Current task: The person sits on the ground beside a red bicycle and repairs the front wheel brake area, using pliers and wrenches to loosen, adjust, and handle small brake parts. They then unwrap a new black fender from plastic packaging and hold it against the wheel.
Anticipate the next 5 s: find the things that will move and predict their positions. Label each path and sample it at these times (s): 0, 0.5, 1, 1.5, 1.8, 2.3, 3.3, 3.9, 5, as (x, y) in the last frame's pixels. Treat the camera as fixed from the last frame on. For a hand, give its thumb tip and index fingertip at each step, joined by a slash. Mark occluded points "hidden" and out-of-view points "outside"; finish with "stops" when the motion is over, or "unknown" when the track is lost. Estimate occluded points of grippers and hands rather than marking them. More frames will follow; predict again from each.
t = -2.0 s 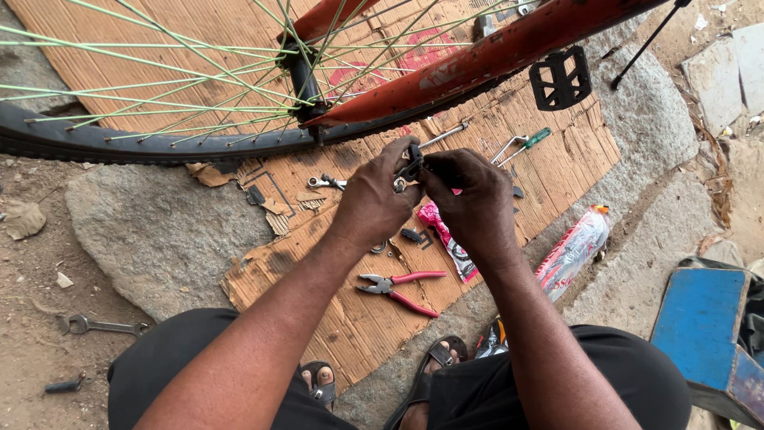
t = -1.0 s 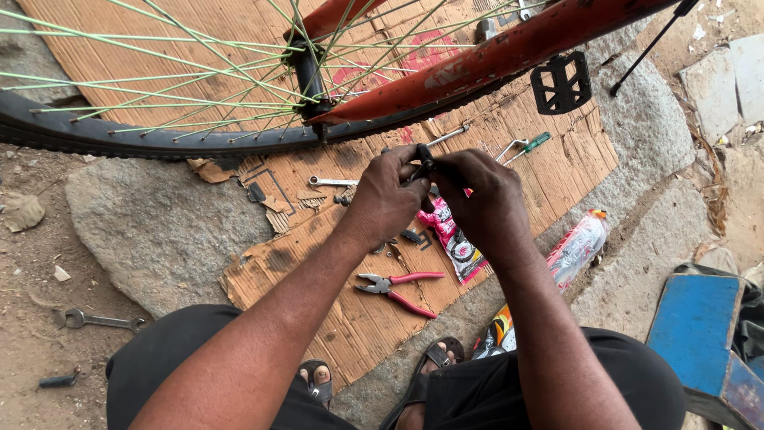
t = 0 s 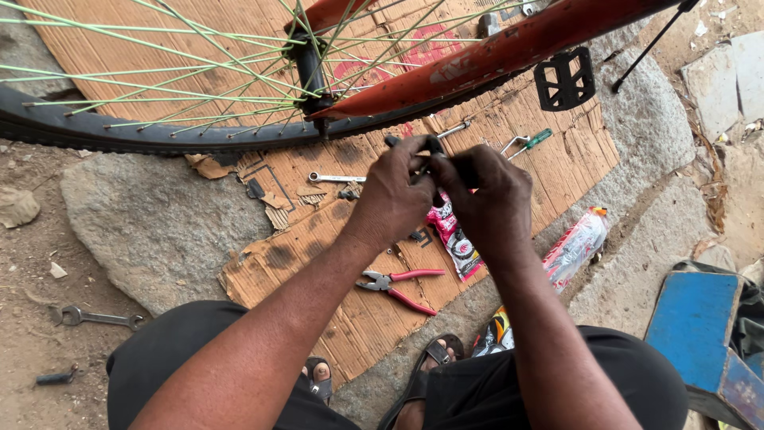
black metal brake caliper: (423, 162) (422, 166) (424, 168) (422, 171) (397, 166) (419, 166) (371, 216) (408, 153) (454, 275)
red-handled pliers: (394, 284) (394, 284) (394, 284) (394, 284) (394, 284) (394, 284) (475, 305) (519, 224) (563, 252)
left hand: (433, 173)/(438, 152) (431, 181)/(434, 146) (427, 185)/(422, 128) (433, 189)/(419, 128) (406, 134)/(394, 127) (401, 121)/(428, 121) (369, 188)/(392, 168) (435, 109)/(440, 80) (476, 180)/(503, 209)
right hand: (436, 161)/(455, 161) (435, 164)/(447, 161) (431, 173)/(439, 160) (434, 176)/(433, 162) (421, 212)/(411, 195) (414, 232)/(408, 207) (442, 358)/(435, 312) (525, 277)/(548, 237) (600, 306)/(627, 274)

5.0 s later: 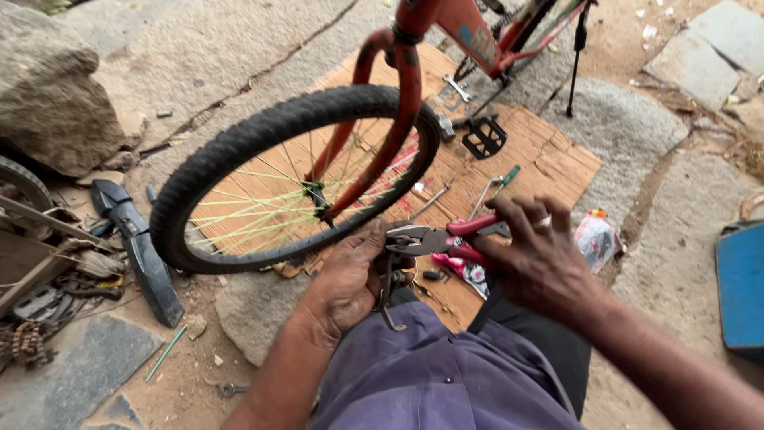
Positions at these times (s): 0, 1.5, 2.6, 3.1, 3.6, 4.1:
black metal brake caliper: (389, 269) (392, 254) (387, 237) (357, 217) (383, 213) (430, 263)
red-handled pliers: (444, 241) (454, 245) (446, 237) (501, 328) (547, 367) (549, 376)
left hand: (377, 223)/(406, 231) (406, 272)/(397, 220) (406, 246)/(395, 209) (341, 193)/(367, 181) (390, 202)/(396, 187) (455, 256)/(449, 258)
right hand: (477, 263)/(476, 241) (495, 265)/(499, 251) (460, 272)/(465, 247) (523, 361)/(516, 335) (584, 424)/(584, 391) (441, 301)/(444, 269)

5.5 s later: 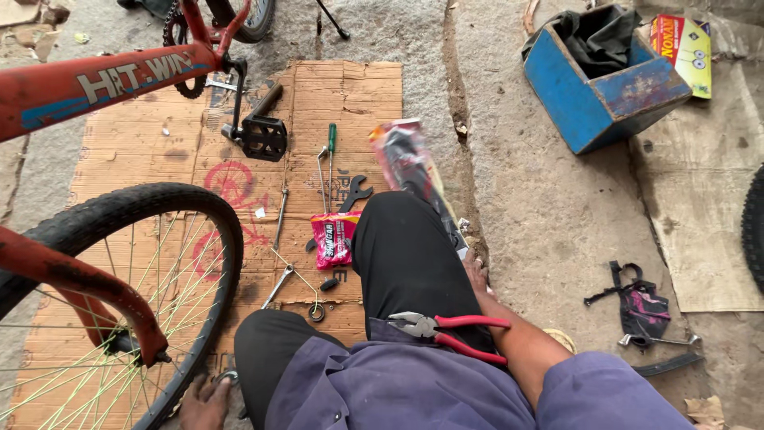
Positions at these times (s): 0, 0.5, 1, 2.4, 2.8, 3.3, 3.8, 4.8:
black metal brake caliper: (226, 377) (226, 373) (205, 399) stops
black fender in printed plastic packaging: (420, 185) (440, 191) (410, 162) (271, 295) (292, 252) (320, 215) (253, 328) (239, 367)
left hand: (230, 368)/(202, 369) (214, 356)/(207, 349) (360, 288)/(326, 223) (224, 274)/(241, 247) (282, 274)/(262, 244) (292, 276)/(232, 213) (256, 319)/(255, 306) (247, 349)/(239, 340)
right hand: (446, 267)/(452, 246) (475, 223)/(479, 219) (456, 167)/(439, 168) (260, 237)/(245, 207) (285, 173)/(285, 158) (409, 65)/(379, 61) (396, 207)/(389, 177) (406, 239)/(402, 244)

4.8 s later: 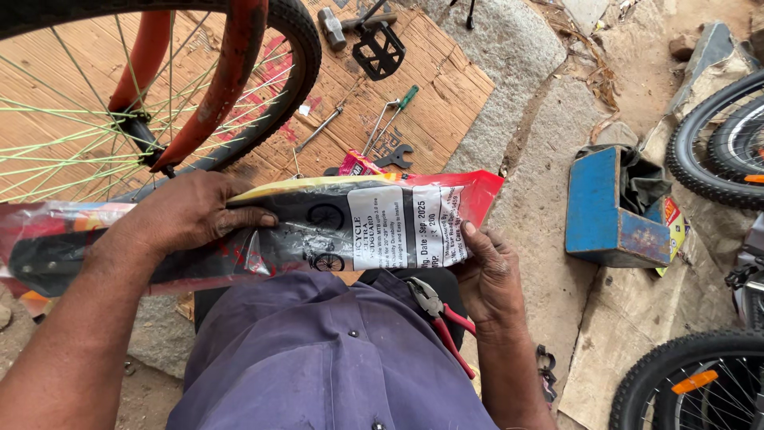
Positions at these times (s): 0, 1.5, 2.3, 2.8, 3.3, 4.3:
black fender in printed plastic packaging: (263, 234) (320, 248) (322, 249) (213, 298) (110, 311) (227, 297)
green-handled screwdriver: (398, 111) (398, 111) (398, 111) (398, 111) (398, 111) (330, 248)
left hand: (276, 224)/(259, 210) (365, 230)/(351, 208) (347, 220)/(322, 204) (227, 255)/(214, 250) (102, 321)/(100, 326) (217, 324)/(214, 314)
right hand: (472, 229)/(463, 230) (429, 178)/(414, 172) (436, 221)/(440, 200) (453, 207)/(454, 197) (386, 154)/(385, 140) (286, 259)/(285, 261)

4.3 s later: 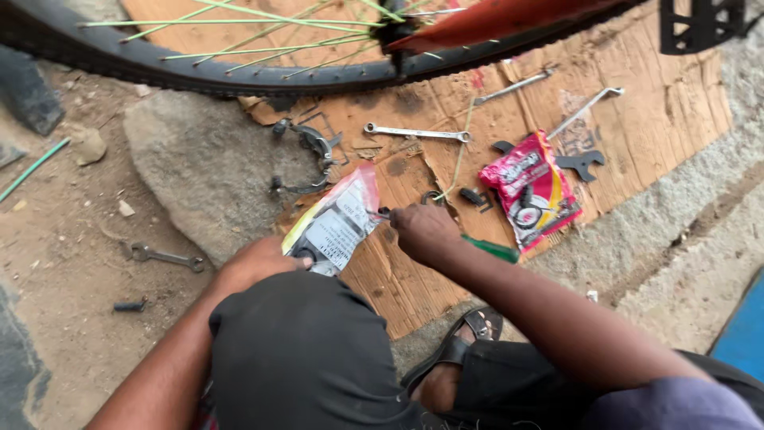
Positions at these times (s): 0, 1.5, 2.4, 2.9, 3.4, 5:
black fender in printed plastic packaging: (325, 236) (301, 224) (324, 231) (328, 245) (336, 241) (418, 229)
green-handled screwdriver: (460, 236) (462, 149) stops
left hand: (308, 263)/(303, 247) (311, 121)/(313, 116) (322, 155)/(355, 120) (368, 231)/(383, 187) (333, 210)/(346, 196) (112, 220)/(77, 200)
right hand: (408, 226)/(402, 225) (389, 143)/(375, 120) (382, 192)/(383, 181) (382, 218)/(382, 197) (404, 208)/(419, 192) (558, 163)/(582, 141)

